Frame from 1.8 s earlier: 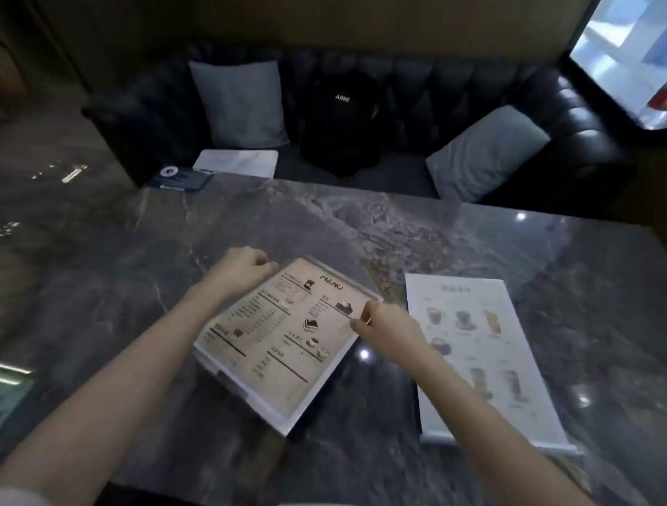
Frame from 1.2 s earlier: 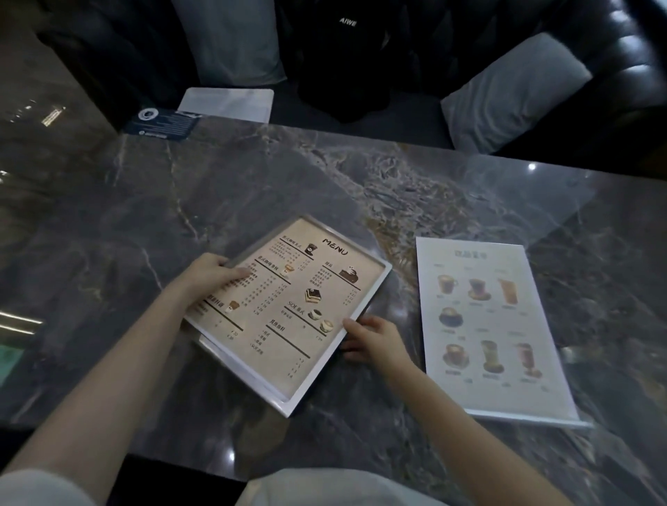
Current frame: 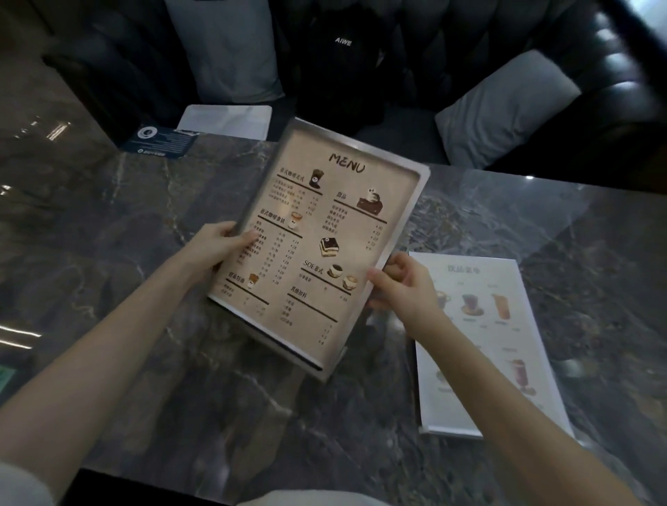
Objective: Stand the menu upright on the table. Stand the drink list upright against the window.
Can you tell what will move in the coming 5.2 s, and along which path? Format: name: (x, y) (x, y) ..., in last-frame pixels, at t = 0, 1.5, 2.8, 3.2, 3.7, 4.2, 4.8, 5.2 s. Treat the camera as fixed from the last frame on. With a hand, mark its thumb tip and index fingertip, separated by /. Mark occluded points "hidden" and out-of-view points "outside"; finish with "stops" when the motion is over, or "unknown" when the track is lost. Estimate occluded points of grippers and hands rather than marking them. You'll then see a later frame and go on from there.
brown menu in metal stand: (313, 245) (301, 252) stops
white drink list in acrylic stand: (485, 339) (485, 339) (477, 340) (481, 341) (563, 282) outside outside outside
left hand: (260, 233)/(260, 234) (257, 253)/(260, 245) (447, 370)/(415, 356) (457, 377)/(422, 370) (514, 312)/(483, 289) outside outside outside
right hand: (368, 266)/(373, 262) (352, 303)/(356, 289) (541, 398)/(543, 374) (542, 399)/(562, 379) (614, 377)/(627, 348) outside outside outside

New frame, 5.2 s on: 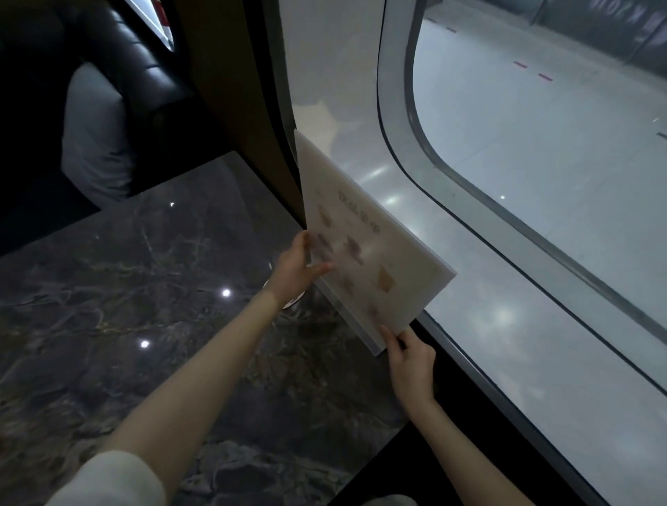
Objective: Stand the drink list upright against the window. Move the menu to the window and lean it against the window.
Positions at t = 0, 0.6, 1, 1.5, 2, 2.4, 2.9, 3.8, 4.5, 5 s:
brown menu in metal stand: outside outside outside outside outside outside outside outside (123, 188) (221, 165)
white drink list in acrylic stand: (359, 254) (361, 250) (367, 265) stops
left hand: (335, 263)/(314, 232) (327, 283)/(316, 262) (261, 339)/(252, 341) outside outside outside outside outside (37, 176)/(78, 192) (163, 143)/(185, 161)
right hand: (385, 331)/(387, 343) (381, 342)/(389, 337) (347, 357)/(348, 361) (36, 481)/(44, 468) outside outside outside outside (186, 253)/(169, 230) (247, 226)/(251, 208)

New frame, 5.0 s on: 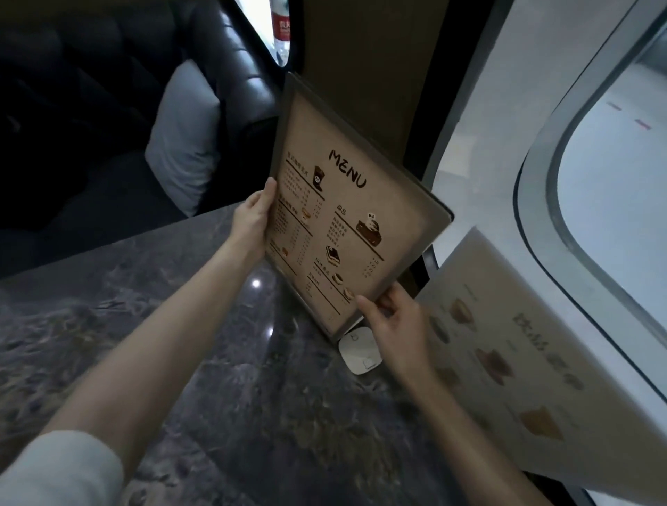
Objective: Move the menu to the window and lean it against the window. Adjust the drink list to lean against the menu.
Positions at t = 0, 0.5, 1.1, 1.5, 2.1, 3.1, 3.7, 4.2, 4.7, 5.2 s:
brown menu in metal stand: (336, 219) (345, 218) (345, 222) (342, 230) (344, 259) (353, 231) (373, 223) (377, 223) (381, 229) (396, 253)
white drink list in acrylic stand: (505, 376) (505, 376) (505, 376) (505, 376) (505, 376) (505, 376) (505, 376) (505, 376) (505, 376) (479, 358)
left hand: (275, 181)/(289, 198) (295, 187)/(305, 197) (295, 190)/(301, 197) (311, 227)/(303, 232) (319, 280)/(325, 296) (331, 275)/(341, 274) (356, 261)/(346, 261) (360, 264)/(348, 263) (356, 284)/(361, 280) (433, 375)/(419, 334)
right hand: (355, 297)/(361, 273) (356, 298)/(360, 278) (357, 295)/(363, 274) (355, 323)/(361, 301) (433, 229)/(412, 210) (403, 188)/(413, 200) (427, 180)/(433, 193) (432, 180)/(438, 191) (439, 175)/(439, 189) (533, 245)/(495, 250)

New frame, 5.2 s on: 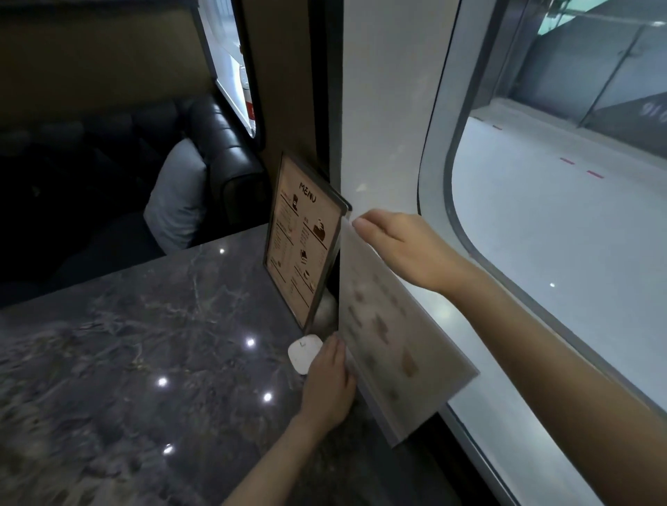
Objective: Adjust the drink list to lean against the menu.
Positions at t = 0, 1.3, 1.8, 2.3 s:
white drink list in acrylic stand: (387, 336) (375, 322) (379, 317) (379, 317)
left hand: (356, 358)/(346, 326) (341, 398)/(327, 359) (342, 390)/(329, 355) (342, 382)/(334, 352)
right hand: (354, 214)/(350, 228) (371, 235)/(366, 235) (372, 227)/(370, 229) (365, 228)/(367, 223)

